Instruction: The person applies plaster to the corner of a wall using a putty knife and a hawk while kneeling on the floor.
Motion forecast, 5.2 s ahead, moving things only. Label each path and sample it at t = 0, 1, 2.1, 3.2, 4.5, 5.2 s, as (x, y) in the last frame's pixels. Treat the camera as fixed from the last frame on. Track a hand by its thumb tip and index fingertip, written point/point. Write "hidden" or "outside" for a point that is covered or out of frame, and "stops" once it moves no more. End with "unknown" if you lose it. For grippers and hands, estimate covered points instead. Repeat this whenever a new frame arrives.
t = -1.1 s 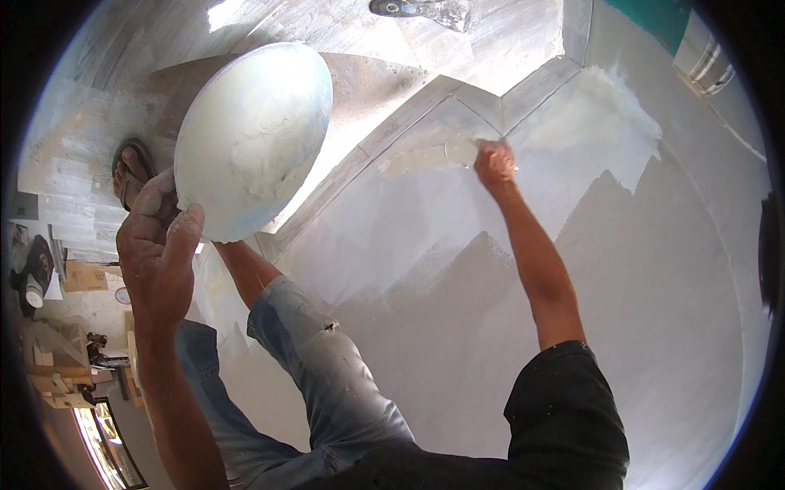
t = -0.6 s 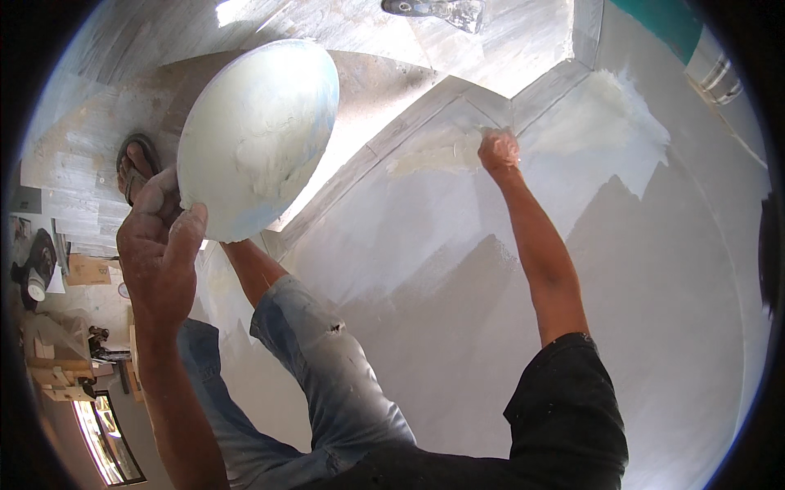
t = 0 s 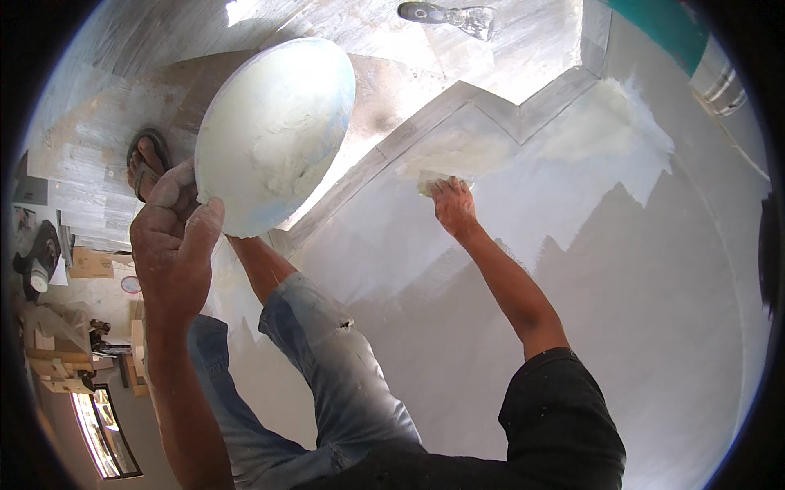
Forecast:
pale blue plaster bowl: (275, 137) (271, 141) (267, 136) (256, 141) (267, 143) (270, 144)
small plaster-coated scraper: (442, 183) (414, 180) (432, 173) (420, 170) (489, 139) (446, 146)
left hand: (208, 202)/(205, 162) (209, 205)/(206, 163) (197, 204)/(195, 163) (187, 212)/(186, 170) (202, 206)/(202, 168) (203, 205)/(205, 169)
right hand: (438, 197)/(432, 185) (406, 194)/(406, 186) (425, 184)/(421, 173) (405, 177)/(408, 173) (473, 141)/(473, 140) (430, 150)/(430, 148)

